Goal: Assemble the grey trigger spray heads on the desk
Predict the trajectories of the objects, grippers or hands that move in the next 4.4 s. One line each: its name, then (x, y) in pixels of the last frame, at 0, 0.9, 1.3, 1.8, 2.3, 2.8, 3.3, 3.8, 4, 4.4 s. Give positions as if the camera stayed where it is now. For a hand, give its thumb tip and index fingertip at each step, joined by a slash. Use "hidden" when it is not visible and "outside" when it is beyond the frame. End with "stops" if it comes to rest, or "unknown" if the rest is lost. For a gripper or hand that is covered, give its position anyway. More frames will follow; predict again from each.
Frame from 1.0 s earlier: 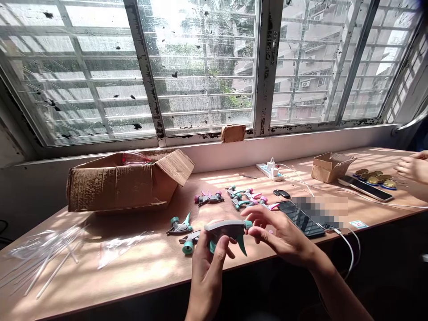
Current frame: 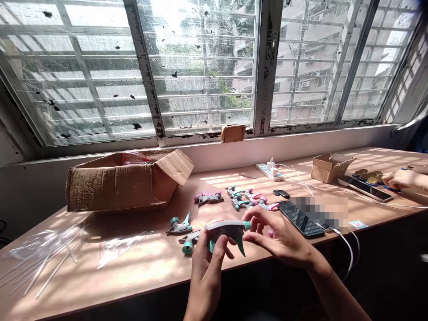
grey spray head with teal trigger: (225, 232) (230, 232) (228, 229) (225, 226) (226, 228) (225, 227) (224, 229) (230, 235) (234, 233) (238, 226)
small teal nozzle cap: (247, 226) (250, 225) (248, 221) (243, 219) (244, 221) (239, 223) (242, 223) (243, 229) (245, 227) (245, 216)
left hand: (225, 235)/(227, 231) (227, 234)/(230, 227) (226, 231)/(230, 229) (221, 229)/(226, 227) (223, 229)/(228, 226) (221, 228)/(227, 231) (218, 228)/(223, 230) (222, 227)/(232, 233) (225, 226)/(237, 234) (233, 227)/(238, 228)
right hand: (243, 233)/(244, 228) (248, 224)/(255, 246) (245, 222)/(249, 231) (240, 223)/(239, 224) (238, 227)/(238, 221) (236, 219)/(241, 232) (238, 229)/(239, 225) (247, 234)/(236, 227) (251, 233)/(241, 227) (248, 218)/(242, 217)

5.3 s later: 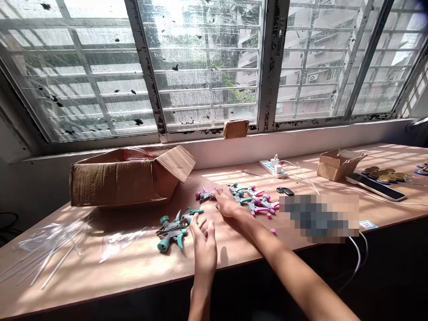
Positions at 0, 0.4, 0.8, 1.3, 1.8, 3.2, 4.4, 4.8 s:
grey spray head with pink trigger: (215, 194) (219, 205) (222, 213) (225, 219) (225, 226) (235, 242) (238, 244) (239, 246)
small pink nozzle cap: (273, 231) (273, 231) (273, 231) hidden hidden (243, 234) stops
left hand: (210, 220)/(197, 213) (218, 224)/(211, 214) (224, 226)/(215, 214) (229, 229)/(226, 218) (222, 225)/(225, 217) (232, 231)/(240, 231) (235, 232)/(243, 236) (238, 235)/(245, 234)
right hand: (213, 207)/(210, 197) (212, 213)/(211, 204) (223, 216)/(219, 204) (229, 221)/(223, 208) (259, 226)/(261, 226) (244, 233)/(240, 229) (244, 234)/(243, 239) (245, 232)/(247, 243)

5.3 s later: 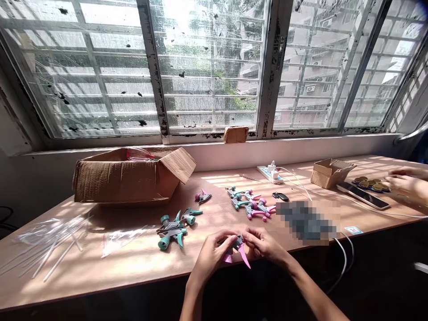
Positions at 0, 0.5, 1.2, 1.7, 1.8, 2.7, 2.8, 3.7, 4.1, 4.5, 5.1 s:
grey spray head with pink trigger: (237, 245) (237, 248) (239, 247) (240, 247) (239, 247) (237, 244) (238, 243) (233, 234) (234, 231) (204, 224) (199, 223)
small pink nozzle cap: (242, 236) (244, 239) (244, 239) (244, 240) (243, 239) (242, 236) (243, 235) (245, 232) (248, 229) (213, 222) hidden
left hand: (237, 237)/(242, 237) (237, 238)/(241, 241) (238, 238)/(243, 241) (240, 240)/(243, 242) (239, 238)/(243, 240) (236, 234)/(241, 239) (236, 234)/(239, 232) (231, 233)/(229, 221) (235, 235)/(236, 224) (199, 229)/(205, 219) (213, 231)/(219, 224)
right hand: (242, 233)/(246, 244) (242, 232)/(247, 245) (243, 230)/(250, 248) (242, 231)/(251, 250) (242, 231)/(248, 248) (240, 236)/(241, 242) (242, 233)/(241, 238) (243, 233)/(244, 234) (245, 229)/(246, 234) (238, 226)/(237, 226) (203, 201)/(204, 196)

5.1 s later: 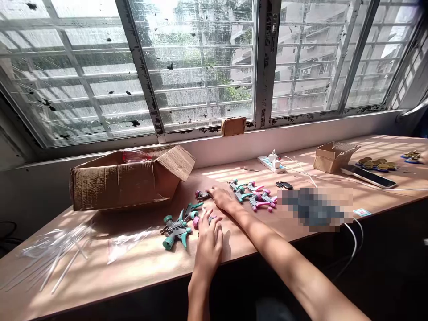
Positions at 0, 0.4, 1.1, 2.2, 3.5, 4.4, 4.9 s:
grey spray head with pink trigger: (204, 194) (216, 216) (229, 222) (229, 228) stops
small pink nozzle cap: (270, 210) (270, 210) hidden (240, 223) stops
left hand: (218, 227)/(223, 220) (220, 222)/(208, 208) (231, 223)/(227, 224) (232, 227)/(228, 229) stops
right hand: (206, 198)/(206, 193) (225, 210)/(222, 213) (254, 209)/(255, 211) (240, 220)/(237, 226) (239, 219)/(247, 235) (237, 225)/(240, 228) (237, 226)/(239, 227)

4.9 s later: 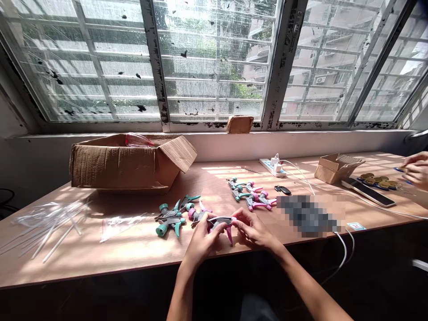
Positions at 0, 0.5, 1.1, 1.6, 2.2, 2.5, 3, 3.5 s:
right hand: (232, 222)/(234, 224) (232, 223)/(232, 221) (234, 215)/(240, 233) (233, 218)/(240, 235) (233, 217)/(241, 234) (232, 225)/(232, 231) (237, 221)/(235, 236) (236, 220)/(238, 237)

